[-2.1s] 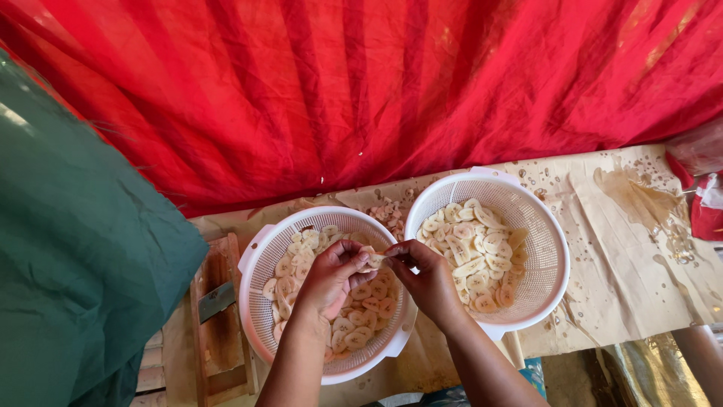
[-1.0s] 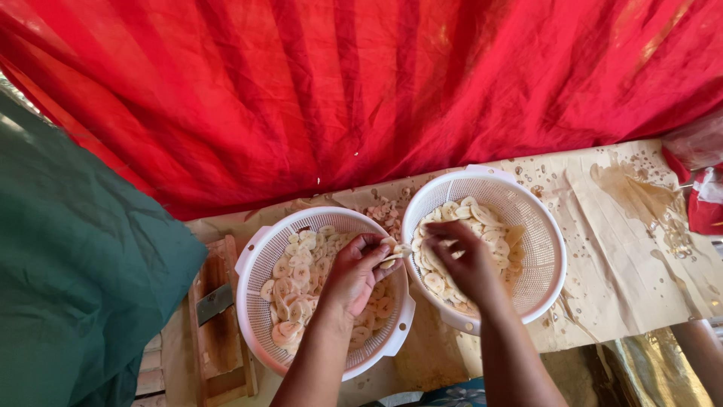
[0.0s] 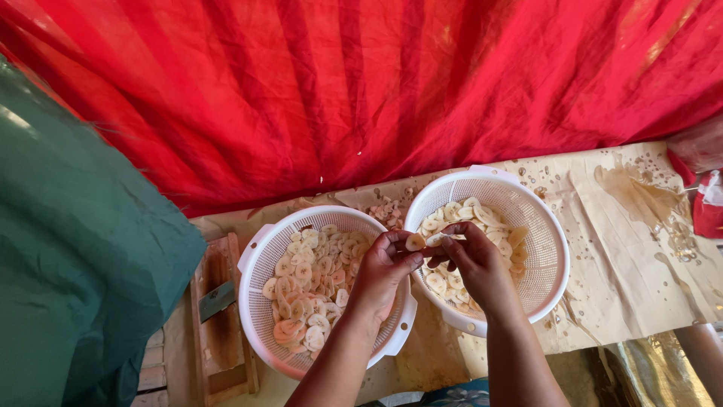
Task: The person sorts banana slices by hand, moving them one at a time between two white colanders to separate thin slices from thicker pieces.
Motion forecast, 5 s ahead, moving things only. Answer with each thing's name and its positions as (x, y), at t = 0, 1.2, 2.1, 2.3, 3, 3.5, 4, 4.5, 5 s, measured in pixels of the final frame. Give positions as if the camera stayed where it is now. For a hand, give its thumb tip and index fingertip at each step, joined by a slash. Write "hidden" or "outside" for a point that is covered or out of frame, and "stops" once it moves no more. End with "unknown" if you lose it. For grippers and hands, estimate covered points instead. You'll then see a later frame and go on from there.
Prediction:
handful of banana slices: (415, 242) (402, 255) (413, 254) (419, 258) hidden hidden hidden hidden hidden
handful of banana slices: hidden hidden hidden hidden (302, 278) (296, 284) (366, 250) (380, 247) (387, 252)
left hand: (417, 255)/(412, 235) (399, 246)/(396, 233) (409, 257)/(409, 243) (419, 261)/(420, 250) (322, 291)/(283, 272) (292, 285)/(288, 258) (357, 250)/(354, 224) (371, 243)/(370, 218) (380, 262)/(376, 222)
right hand: (448, 239)/(443, 237) (415, 269)/(413, 251) (423, 262)/(420, 252) (432, 261)/(427, 253) (492, 232)/(485, 224) (467, 235)/(462, 225) (376, 276)/(374, 250) (405, 265)/(408, 256) (409, 256)/(400, 233)

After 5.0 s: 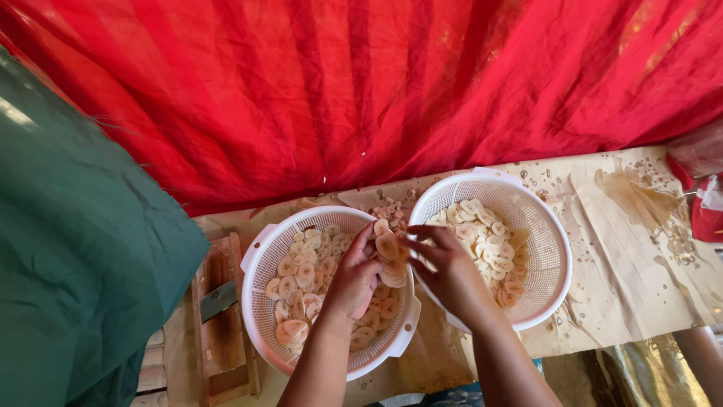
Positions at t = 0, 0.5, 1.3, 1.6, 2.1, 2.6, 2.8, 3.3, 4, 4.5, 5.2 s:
handful of banana slices: (390, 254) (393, 258) (398, 266) (400, 273) (390, 267) (382, 261) (384, 261) (391, 266) (389, 266) (391, 269) (388, 264)
left hand: (383, 264)/(380, 224) (388, 259)/(386, 229) (391, 253)/(397, 245) (393, 256)/(401, 250) (384, 250)/(393, 246) (374, 246)/(380, 241) (377, 247)/(382, 239) (386, 249)/(391, 245) (383, 250)/(383, 247) (387, 255)/(387, 245) (382, 253)/(376, 232)
right hand: (413, 258)/(404, 236) (404, 255)/(394, 242) (412, 242)/(407, 234) (411, 245)/(401, 242) (457, 228)/(450, 228) (485, 220)/(483, 213) (489, 217)/(495, 210) (428, 232)/(427, 223) (421, 240)/(421, 235) (409, 247)/(408, 227) (450, 229)/(443, 210)

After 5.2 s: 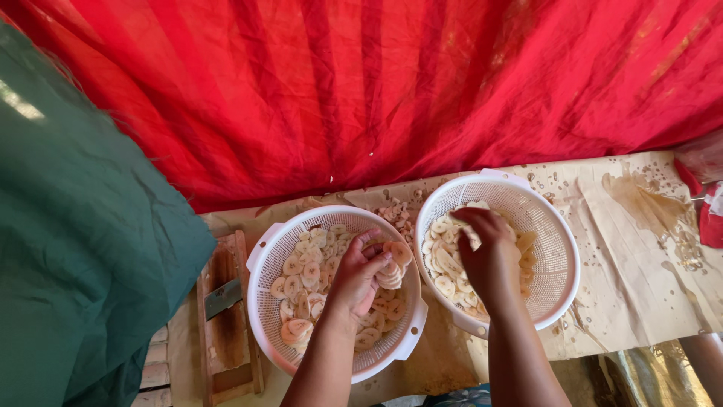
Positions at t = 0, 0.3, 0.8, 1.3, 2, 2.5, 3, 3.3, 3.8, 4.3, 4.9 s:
handful of banana slices: (393, 265) (393, 267) (393, 262) (396, 253) (402, 260) (404, 267) (401, 267) (406, 274) (407, 270) (392, 263) (405, 252)
left hand: (387, 254)/(381, 232) (391, 254)/(386, 232) (385, 254)/(385, 231) (384, 261)/(383, 226) (392, 269)/(390, 226) (395, 275)/(396, 230) (396, 267)/(398, 233) (407, 272)/(406, 233) (404, 267)/(402, 226) (386, 267)/(389, 228) (394, 253)/(386, 227)
right hand: (456, 230)/(450, 211) (415, 268)/(400, 251) (467, 230)/(468, 219) (397, 271)/(392, 253) (425, 254)/(422, 235) (422, 250)/(417, 238) (467, 224)/(469, 218) (414, 261)/(413, 246) (462, 236)/(459, 224) (467, 235)/(468, 224) (407, 265)/(404, 244)

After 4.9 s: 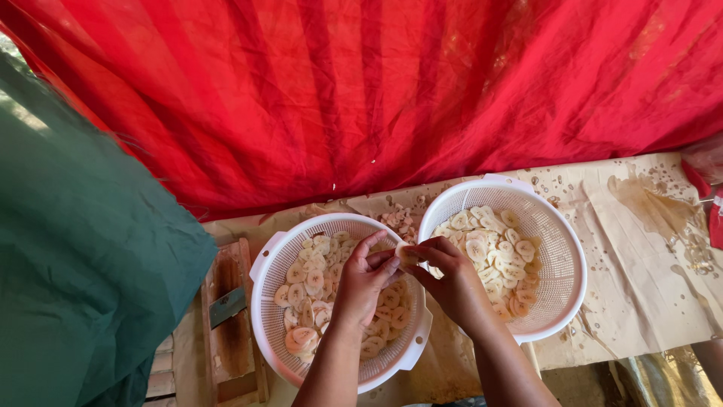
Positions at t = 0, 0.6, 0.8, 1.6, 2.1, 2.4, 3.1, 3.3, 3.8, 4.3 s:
handful of banana slices: (407, 257) (408, 258) (409, 261) (408, 263) (414, 266) (417, 272) (427, 255) (463, 240) hidden hidden
left hand: (395, 259)/(387, 232) (402, 263)/(394, 235) (403, 261)/(397, 236) (406, 266)/(401, 240) (408, 266)/(403, 242) (413, 269)/(409, 244) (407, 269)/(404, 240) (343, 250)/(345, 234) (351, 306)/(313, 280) (341, 318)/(345, 305)
right hand: (409, 270)/(405, 249) (412, 270)/(410, 253) (429, 258)/(422, 245) (415, 273)/(409, 251) (467, 238)/(466, 225) (429, 265)/(427, 252) (435, 260)/(432, 247) (475, 247)/(470, 231) (478, 242)/(470, 228) (464, 247)/(459, 232)

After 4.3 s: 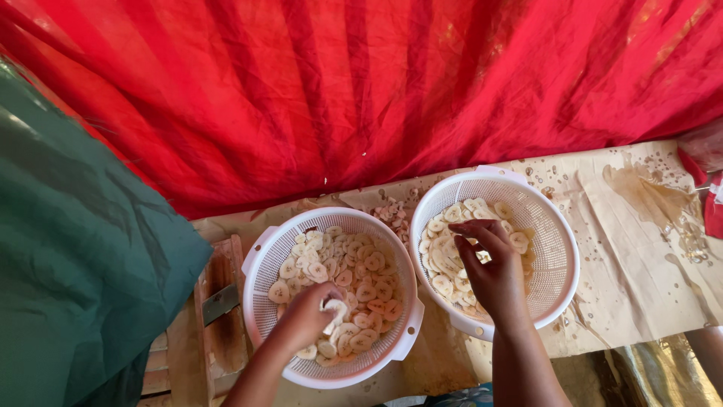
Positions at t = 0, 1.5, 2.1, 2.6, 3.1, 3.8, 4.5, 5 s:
handful of banana slices: (334, 313) (379, 255) (386, 232) (405, 242) (413, 230) stops
left hand: (336, 313)/(339, 300) (376, 250)/(374, 237) (387, 225)/(391, 221) (408, 222)/(416, 222) (409, 234)/(405, 202) (398, 224)/(404, 202) (424, 231)/(418, 205) (424, 235)/(424, 210)
right hand: (457, 242)/(451, 226) (410, 255)/(406, 244) (452, 219)/(448, 209) (437, 209)/(433, 198) (424, 230)/(424, 210) (506, 229)/(488, 213) (432, 240)/(431, 224) (445, 233)/(440, 221)

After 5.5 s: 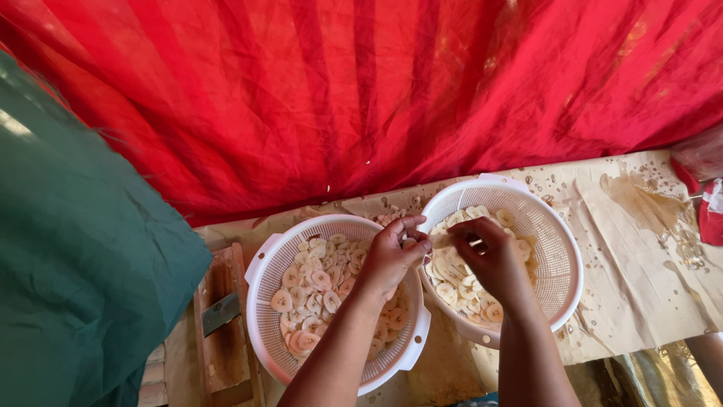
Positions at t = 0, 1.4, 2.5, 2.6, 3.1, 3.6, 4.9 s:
handful of banana slices: (411, 243) (417, 241) (428, 252) (427, 253) (430, 248) (485, 254) hidden
left hand: (428, 243)/(426, 220) (410, 242)/(413, 209) (416, 239)/(423, 210) (417, 240)/(424, 211) (416, 237)/(425, 207) (338, 218)/(349, 199) (341, 336)/(343, 328)
right hand: (453, 244)/(449, 234) (472, 244)/(480, 234) (438, 262)/(433, 245) (443, 258)/(439, 244) (451, 253)/(457, 242) (483, 234)/(484, 237) (422, 257)/(422, 248)

